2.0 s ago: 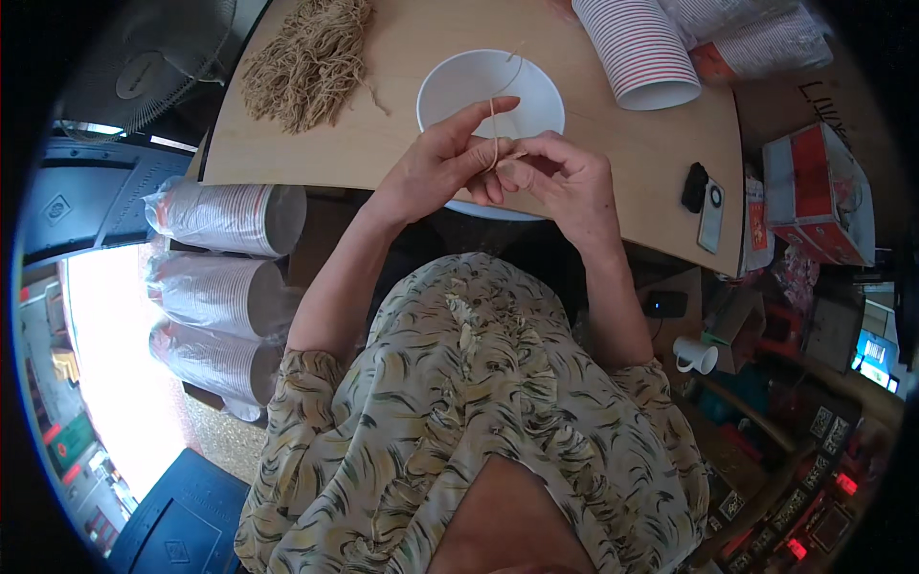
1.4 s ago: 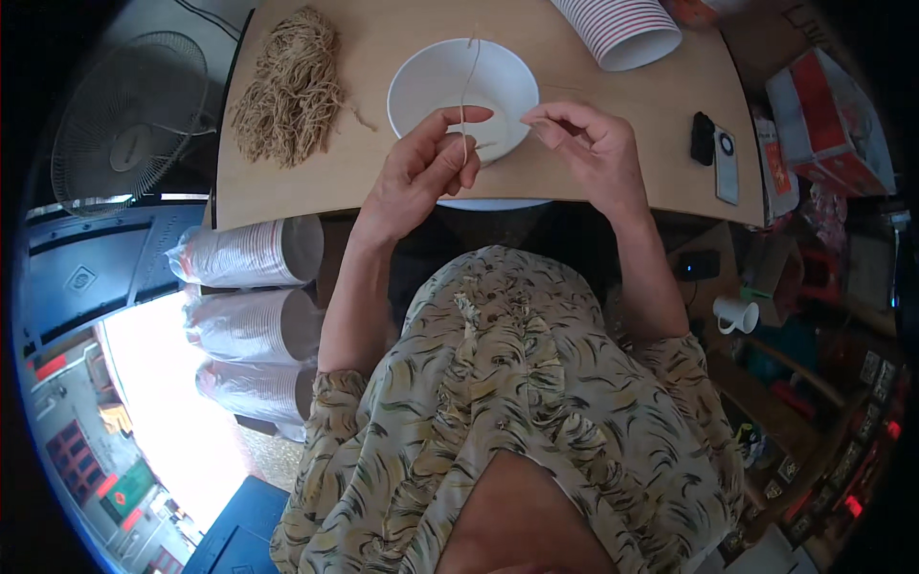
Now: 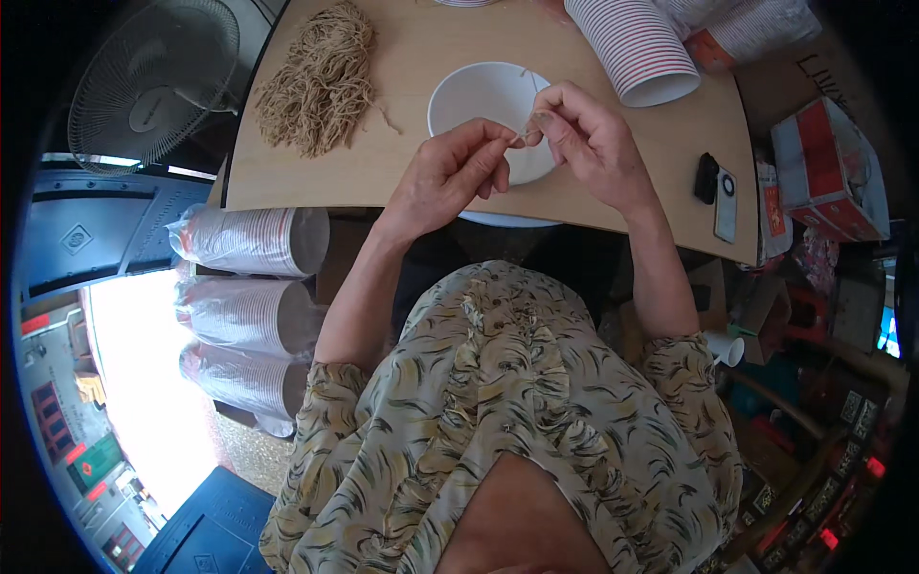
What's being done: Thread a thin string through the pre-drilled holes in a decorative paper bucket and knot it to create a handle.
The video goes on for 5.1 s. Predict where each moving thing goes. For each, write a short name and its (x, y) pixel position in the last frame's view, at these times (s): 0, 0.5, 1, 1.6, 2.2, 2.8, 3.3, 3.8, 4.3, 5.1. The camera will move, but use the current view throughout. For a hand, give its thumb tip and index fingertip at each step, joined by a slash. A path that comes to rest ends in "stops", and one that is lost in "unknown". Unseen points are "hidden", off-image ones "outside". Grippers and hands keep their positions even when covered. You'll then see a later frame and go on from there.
thin tan string: (528, 123) (518, 125) (507, 128) (508, 123) (514, 125) (512, 130) (513, 132) (518, 139) (504, 144) (508, 143)
left hand: (502, 143)/(516, 153) (496, 147)/(500, 146) (491, 144)/(490, 131) (485, 142)/(480, 136) (482, 137)/(488, 132) (491, 148)/(493, 142) stops
right hand: (542, 118)/(539, 120) (528, 117)/(522, 125) (506, 127)/(506, 135) (515, 115)/(505, 115) (504, 153)/(509, 137) (507, 150)/(510, 147) (511, 148)/(511, 148) (530, 131)/(515, 129) (509, 142)/(501, 140) (515, 146)/(510, 146)

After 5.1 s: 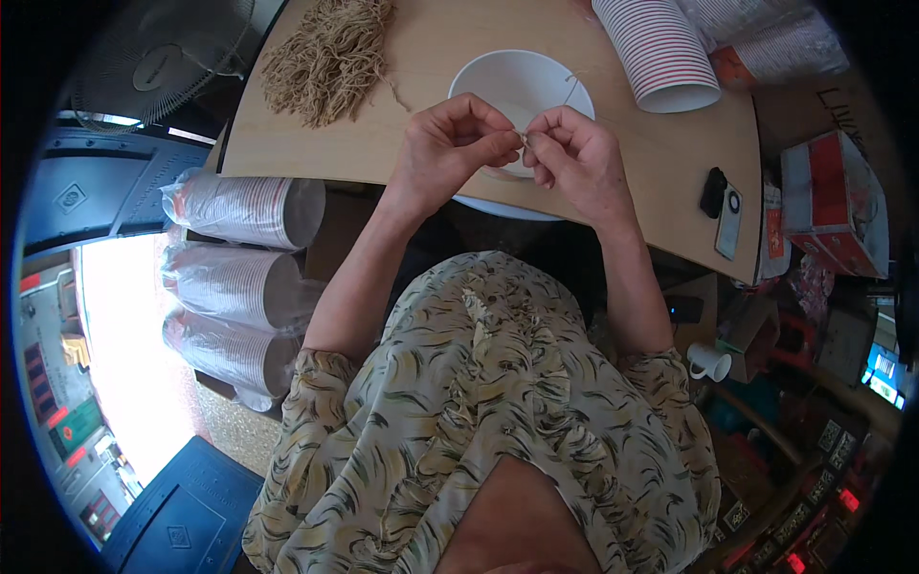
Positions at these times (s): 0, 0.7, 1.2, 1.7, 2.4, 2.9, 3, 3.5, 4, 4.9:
orange Halloween paper bucket: (521, 105) (521, 105) (521, 105) (521, 105) (521, 105) (542, 131) (547, 133) (552, 163) (549, 82) outside
thin tan string: (526, 135) (528, 131) (536, 131) (544, 129) (542, 140) (567, 125) (560, 127) (456, 172) (406, 145) hidden
left hand: (511, 138)/(506, 132) (513, 134)/(511, 130) (506, 136)/(518, 113) (506, 140)/(524, 105) (505, 152)/(506, 143) (493, 147)/(485, 103) (501, 133)/(484, 84) (479, 98)/(491, 85) (407, 77)/(409, 54) (454, 152)/(461, 138)
right hand: (533, 138)/(527, 138) (540, 130)/(531, 130) (545, 122)/(536, 127) (556, 115)/(547, 123) (554, 143)/(558, 143) (626, 120)/(618, 119) (607, 124)/(601, 120) (677, 132)/(631, 106) (646, 68)/(603, 25) outside

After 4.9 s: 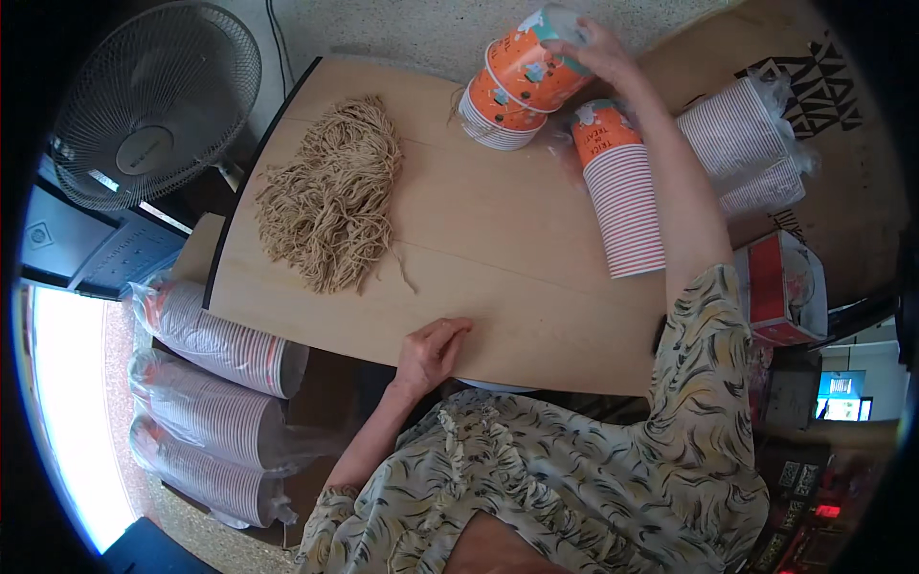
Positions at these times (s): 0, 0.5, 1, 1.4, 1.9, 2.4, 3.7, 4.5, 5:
orange Halloween paper bucket: (536, 60) (517, 88) stops
left hand: (456, 335)/(463, 324) (461, 331)/(464, 321) (631, 503)/(635, 493) (628, 494)/(623, 484) (624, 478)/(621, 469) (623, 489)/(620, 483) (647, 260)/(659, 245) (628, 259)/(649, 238) (635, 263)/(669, 233)
right hand: (536, 49)/(567, 19) (526, 196)/(546, 166) (548, 282)/(552, 284) (549, 286)/(552, 285) (549, 284)/(554, 285) (548, 287)/(553, 289) (542, 286)/(545, 287) (608, 286)/(603, 283) (652, 249)/(639, 242)

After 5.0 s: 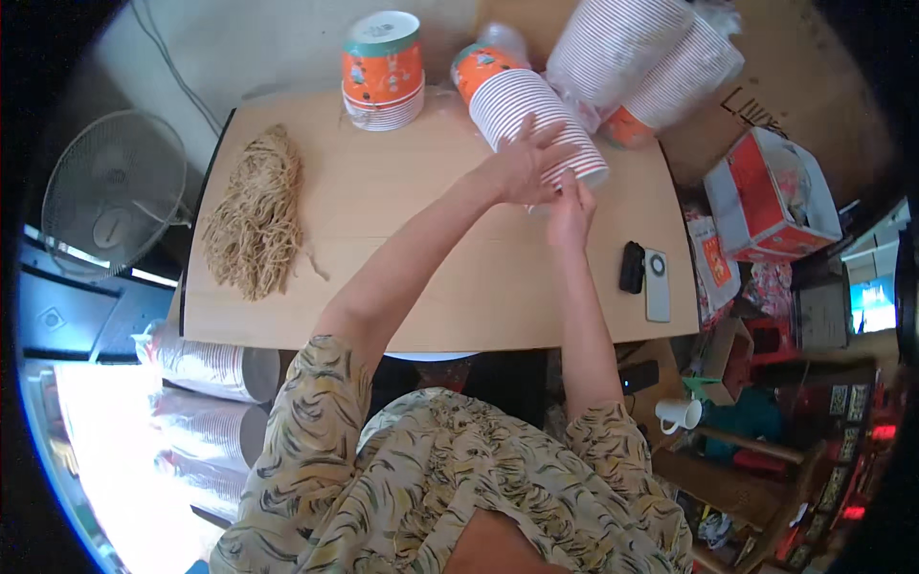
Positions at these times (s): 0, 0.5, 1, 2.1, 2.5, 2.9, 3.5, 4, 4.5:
orange Halloween paper bucket: (577, 187) (576, 203) (524, 248) (431, 197) stops
thin tan string: hidden hidden hidden hidden (369, 308) (405, 310) (473, 313) (457, 324) (455, 316)
left hand: (551, 191)/(577, 146) (537, 196)/(570, 153) (437, 274)/(437, 258) (288, 240)/(289, 234) (363, 315)/(359, 312) (422, 334)/(421, 328) (457, 317)/(456, 302) (494, 322)/(487, 318) (477, 323)/(480, 316)
right hand: (569, 171)/(553, 169) (585, 206)/(571, 214) (555, 290)/(554, 278) (443, 334)/(439, 327) (404, 318)/(390, 324) (428, 305)/(413, 308) (496, 305)/(480, 312) (498, 324)/(491, 332) (488, 324)/(487, 326)

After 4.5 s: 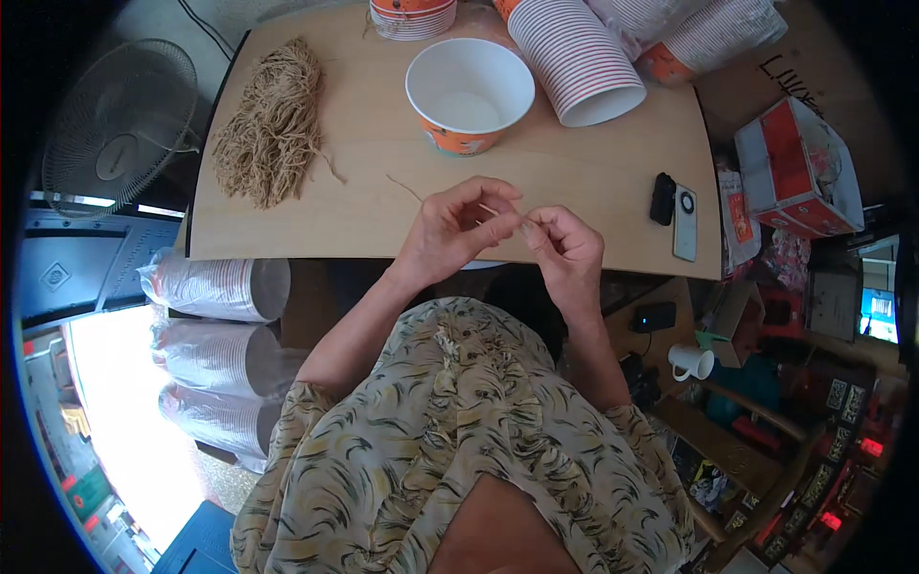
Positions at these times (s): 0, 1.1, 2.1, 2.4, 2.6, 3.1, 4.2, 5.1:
orange Halloween paper bucket: (468, 95) (468, 95) (469, 160) (455, 158) (457, 162) (456, 163) (458, 163) (466, 150)
thin tan string: (491, 211) (480, 232) (580, 244) (569, 232) (570, 233) (573, 236) hidden (582, 205)
left hand: (515, 219)/(518, 213) (459, 176)/(461, 165) (446, 224)/(451, 207) (409, 132)/(408, 102) (418, 128)/(422, 105) (428, 122)/(431, 111) (427, 113)/(407, 119) (456, 214)/(467, 196)
right hand: (525, 223)/(524, 226) (540, 232)/(537, 229) (540, 132)/(532, 133) (519, 134)/(510, 139) (519, 130)/(511, 132) (520, 133)/(511, 134) (765, 129)/(757, 127) (584, 215)/(580, 211)

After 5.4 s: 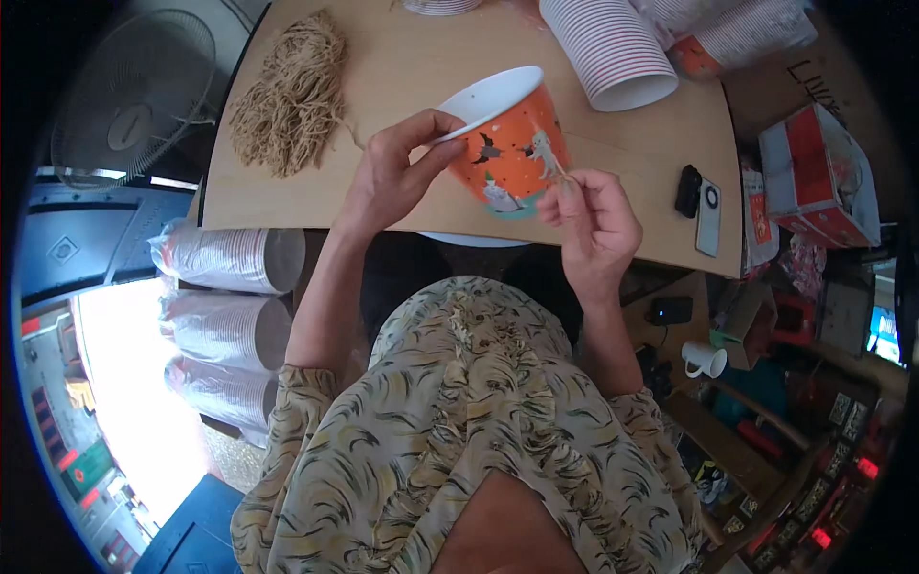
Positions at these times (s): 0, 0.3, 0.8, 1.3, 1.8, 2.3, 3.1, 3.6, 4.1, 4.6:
orange Halloween paper bucket: (503, 141) (481, 142) (462, 124) (461, 123) (469, 130) (467, 132) (467, 132) (467, 132) (456, 122) (443, 123)
thin tan string: (563, 172) (511, 159) (509, 151) (520, 169) (529, 187) (523, 192) (544, 201) (546, 249) (553, 196) (494, 167)
left hand: (458, 146)/(461, 138) (460, 150)/(461, 139) (462, 154)/(461, 144) (485, 184)/(501, 165) (505, 193)/(510, 183) (496, 171)/(511, 159) (533, 214)/(551, 188) (519, 236)/(511, 230) (489, 170)/(481, 158) (469, 164)/(459, 153)
right hand: (565, 186)/(563, 180) (507, 169)/(513, 166) (507, 160)/(506, 159) (519, 169)/(514, 172) (531, 183)/(525, 182) (526, 190)/(521, 185) (555, 211)/(548, 209) (561, 252)/(561, 245) (552, 206)/(559, 202) (500, 177)/(504, 177)

